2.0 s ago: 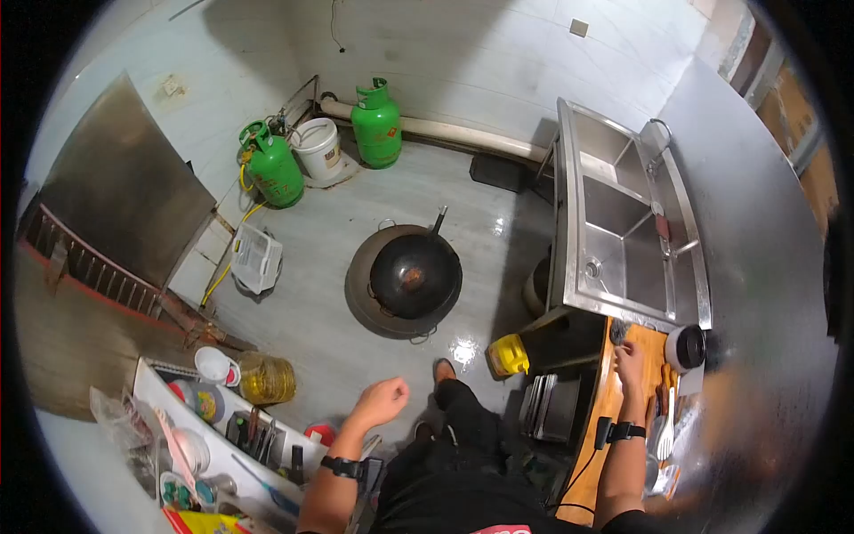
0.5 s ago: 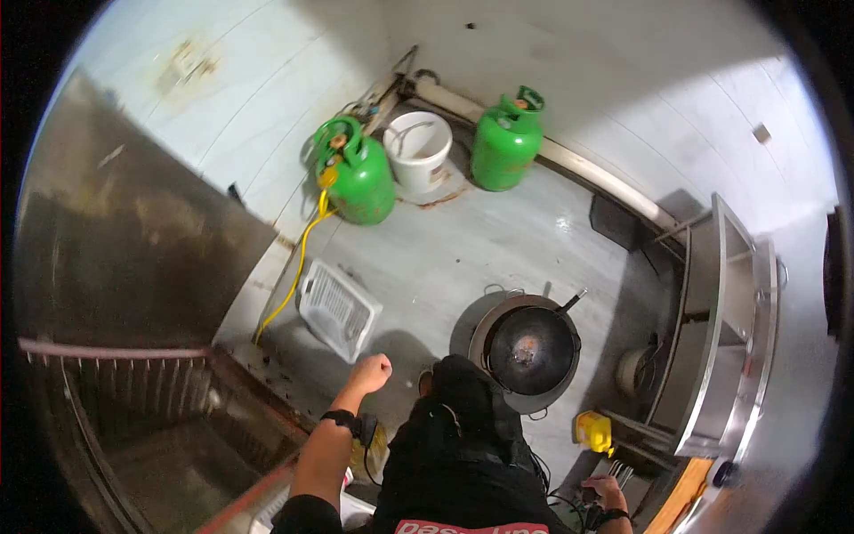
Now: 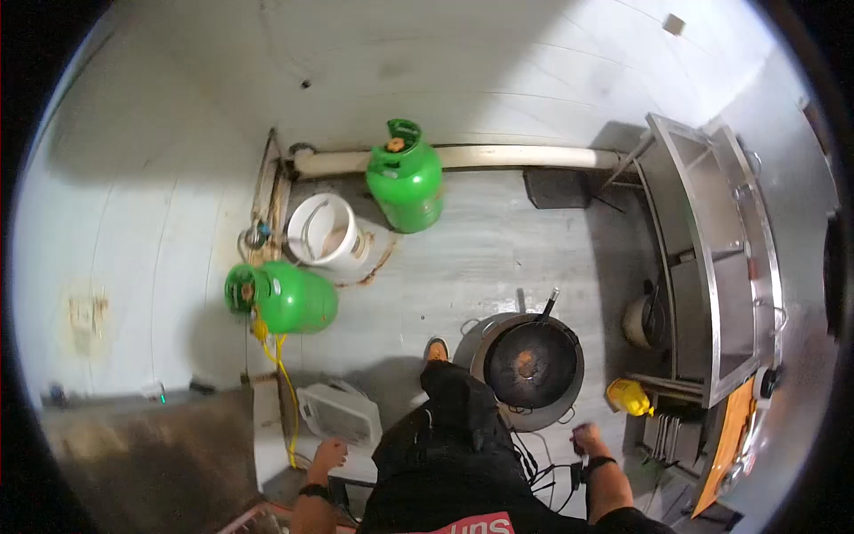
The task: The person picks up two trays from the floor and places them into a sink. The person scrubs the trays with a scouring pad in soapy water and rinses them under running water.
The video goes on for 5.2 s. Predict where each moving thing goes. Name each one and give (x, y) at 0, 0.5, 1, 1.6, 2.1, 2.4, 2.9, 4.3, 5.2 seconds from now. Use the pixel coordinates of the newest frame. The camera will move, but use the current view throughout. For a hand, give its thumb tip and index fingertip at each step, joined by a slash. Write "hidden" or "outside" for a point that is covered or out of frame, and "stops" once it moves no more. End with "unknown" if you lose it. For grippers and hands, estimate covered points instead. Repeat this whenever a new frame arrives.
steel wool scouring pad: (578, 445) (503, 441) (391, 421) hidden hidden hidden hidden hidden hidden
left hand: (347, 446)/(347, 448) (359, 294)/(357, 298) (501, 190)/(497, 188) (588, 213)/(588, 212) (581, 177)/(578, 177) (598, 188)/(596, 187) (606, 192)/(603, 192) (574, 166)/(569, 164) (564, 186)/(562, 182)
right hand: (565, 439)/(573, 435) (592, 400)/(583, 414) (407, 421)/(405, 424) (360, 310)/(356, 311) (528, 378)/(513, 378) (513, 355)/(495, 351) (454, 316)/(451, 322) (595, 282)/(582, 284) (538, 213)/(538, 215)

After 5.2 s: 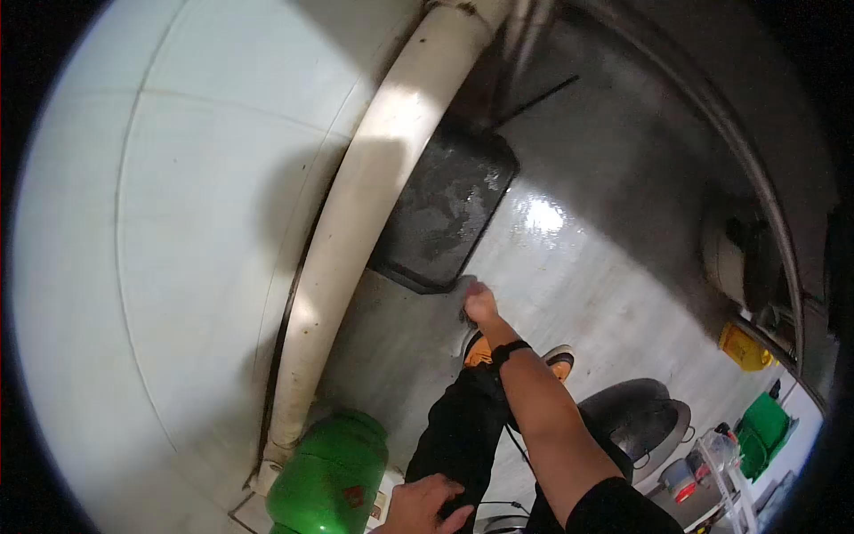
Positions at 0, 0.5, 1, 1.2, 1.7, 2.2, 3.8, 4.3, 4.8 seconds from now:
black rectangular tray: (442, 210) (449, 217) (579, 426) hidden hidden hidden hidden hidden hidden
left hand: (472, 506)/(459, 487) (467, 499)/(456, 488) outside/(429, 514) unknown
right hand: (463, 290)/(465, 284) (473, 288)/(474, 275) (605, 475)/(602, 467) unknown

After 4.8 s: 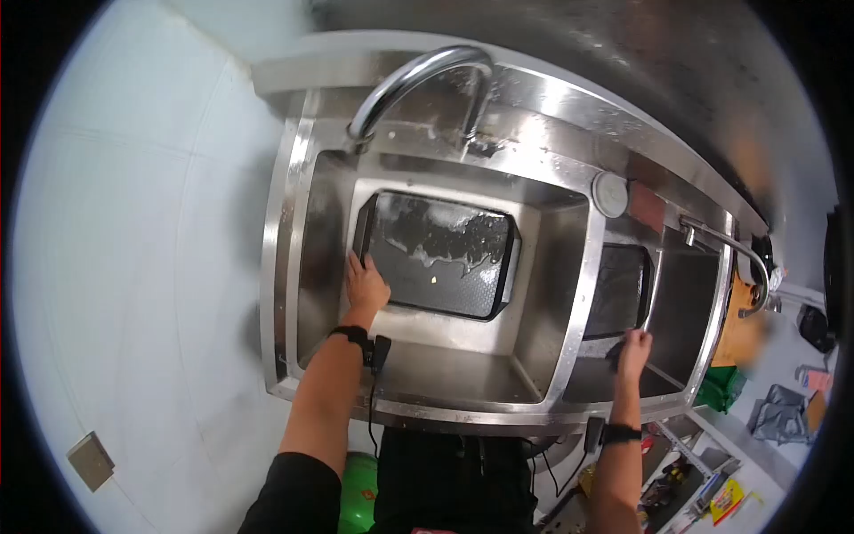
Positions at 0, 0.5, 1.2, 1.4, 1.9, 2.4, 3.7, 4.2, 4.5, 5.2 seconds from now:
black rectangular tray: (615, 290) (608, 271) hidden hidden hidden hidden hidden hidden hidden hidden
steel wool scouring pad: (618, 355) (469, 256) (482, 258) (409, 270) (391, 211) (360, 238) (379, 230) (417, 283) (424, 299) (482, 256)
left hand: (381, 283)/(366, 253) (385, 285)/(369, 241) (369, 274)/(369, 238) (369, 272)/(369, 239) (369, 267)/(370, 237) (374, 265)/(367, 264) (371, 261)/(374, 271) (376, 267)/(373, 279) (370, 269)/(369, 277) (371, 269)/(362, 266)
right hand: (628, 331)/(629, 330) (464, 269)/(473, 249) (492, 262)/(491, 249) (419, 264)/(417, 256) (393, 224)/(396, 220) (363, 248)/(357, 238) (373, 239)/(378, 233) (422, 299)/(423, 298) (432, 307)/(431, 303) (491, 253)/(491, 241)

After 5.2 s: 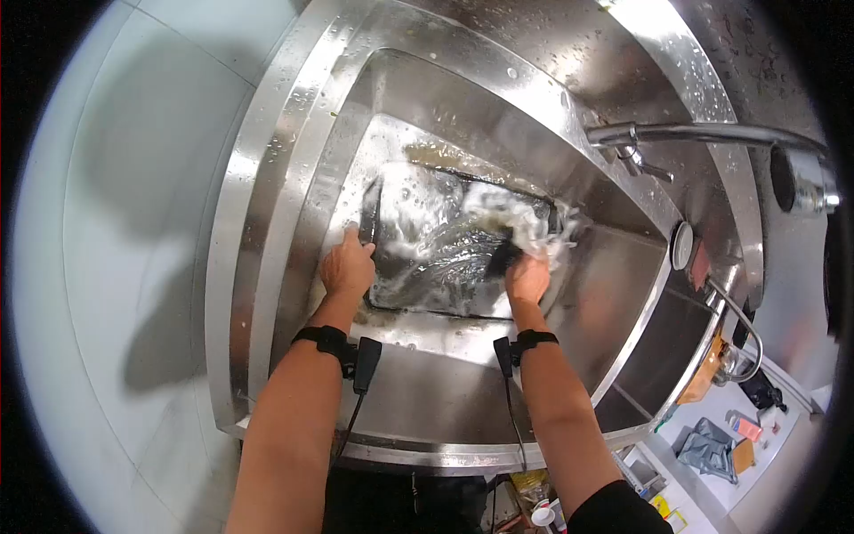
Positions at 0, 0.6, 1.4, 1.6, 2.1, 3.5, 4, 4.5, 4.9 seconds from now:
steel wool scouring pad: (510, 258) (500, 264) (487, 235) (460, 217) (374, 165) (417, 159) (520, 222) (367, 255) (370, 265)
left hand: (368, 248)/(354, 240) (363, 254)/(345, 240) (376, 254)/(354, 243) (366, 258)/(353, 245) (373, 254)/(352, 245) (372, 252)/(357, 241) (380, 247)/(361, 243) (332, 231)/(361, 226) (350, 224)/(365, 222)
right hand: (523, 257)/(525, 242) (511, 263)/(513, 257) (478, 232)/(492, 217) (389, 224)/(385, 205) (373, 175)/(369, 166) (417, 164)/(410, 154) (526, 223)/(528, 217) (367, 262)/(364, 256) (371, 282)/(368, 275)

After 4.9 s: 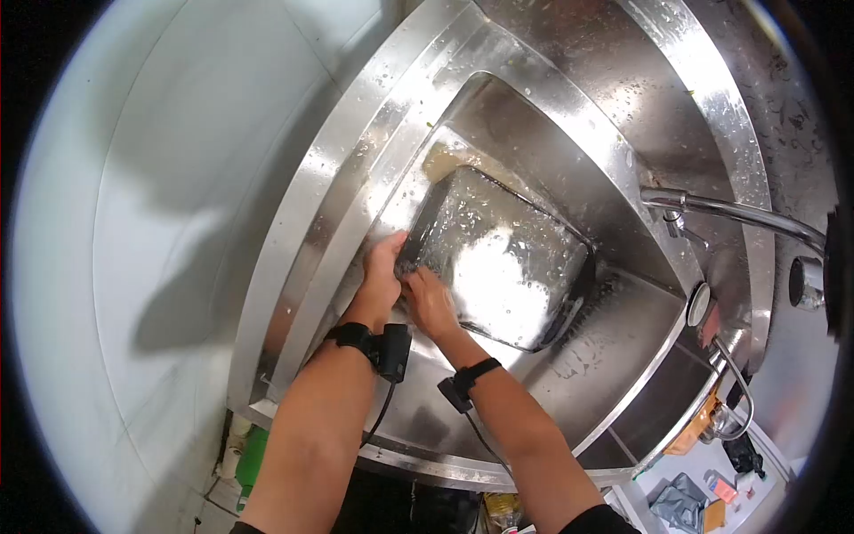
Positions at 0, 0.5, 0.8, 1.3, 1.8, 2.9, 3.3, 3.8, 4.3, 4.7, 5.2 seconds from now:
black rectangular tray: (498, 260) (498, 261) (501, 265) (483, 261) (478, 263) (484, 258) (485, 257) (483, 256) (483, 254) (485, 254) (482, 262)
steel wool scouring pad: (410, 272) (490, 296) (431, 298) (518, 302) (574, 255) (554, 306) (564, 300) (537, 329) (540, 327) (536, 327) (497, 315)
left hand: (398, 229)/(412, 229) (419, 251)/(404, 257) (421, 251)/(404, 255) (431, 243)/(430, 216) (471, 305)/(494, 260) (472, 281)/(499, 257) (473, 283)/(495, 264) (478, 278)/(496, 260) (477, 278)/(497, 258) (465, 268)/(475, 246) (411, 264)/(424, 243)
right hand: (407, 289)/(406, 282) (493, 292)/(495, 285) (437, 311)/(442, 308) (524, 303)/(529, 297) (575, 265)/(576, 259) (561, 305)/(562, 313) (566, 294)/(572, 298) (541, 314)/(550, 328) (544, 330)/(555, 331) (528, 341)/(541, 325) (487, 328)/(488, 320)

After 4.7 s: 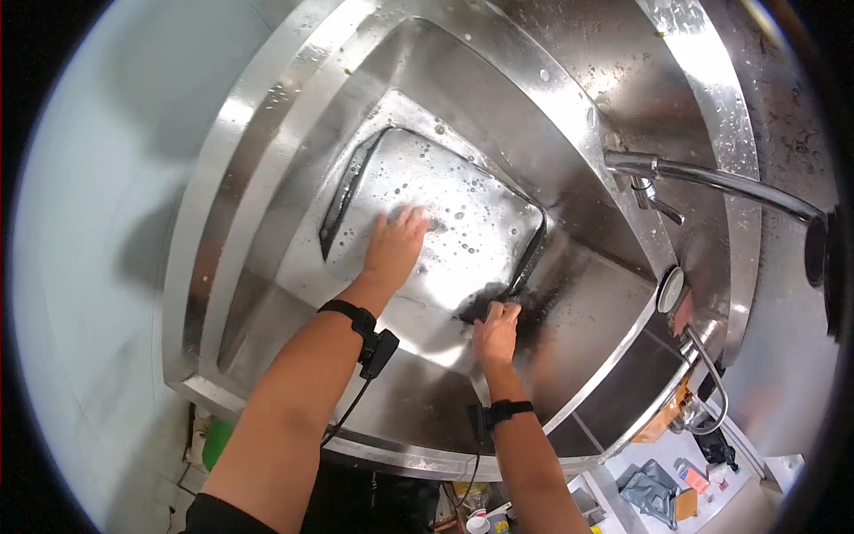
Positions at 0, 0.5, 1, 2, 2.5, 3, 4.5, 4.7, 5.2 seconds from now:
black rectangular tray: (434, 224) (430, 233) (428, 226) (434, 232) (430, 233) (435, 234) (441, 236) (440, 232) (440, 248)
steel wool scouring pad: (491, 306) (448, 291) (478, 281) (361, 271) (421, 217) (393, 149) (382, 257) (475, 288) (498, 312)
left hand: (412, 239)/(424, 216) (354, 235)/(369, 212) (349, 238)/(367, 215) (339, 216)/(323, 211) (341, 219)/(325, 222) (344, 219)/(330, 214) (347, 220)/(336, 219) stops
right hand: (482, 320)/(496, 303) (437, 305)/(438, 296) (481, 277)/(480, 272) (363, 287)/(365, 283) (423, 209)/(423, 203) (389, 160)/(387, 148) (380, 283)/(378, 269) (485, 294)/(483, 276) (495, 315)/(501, 307)

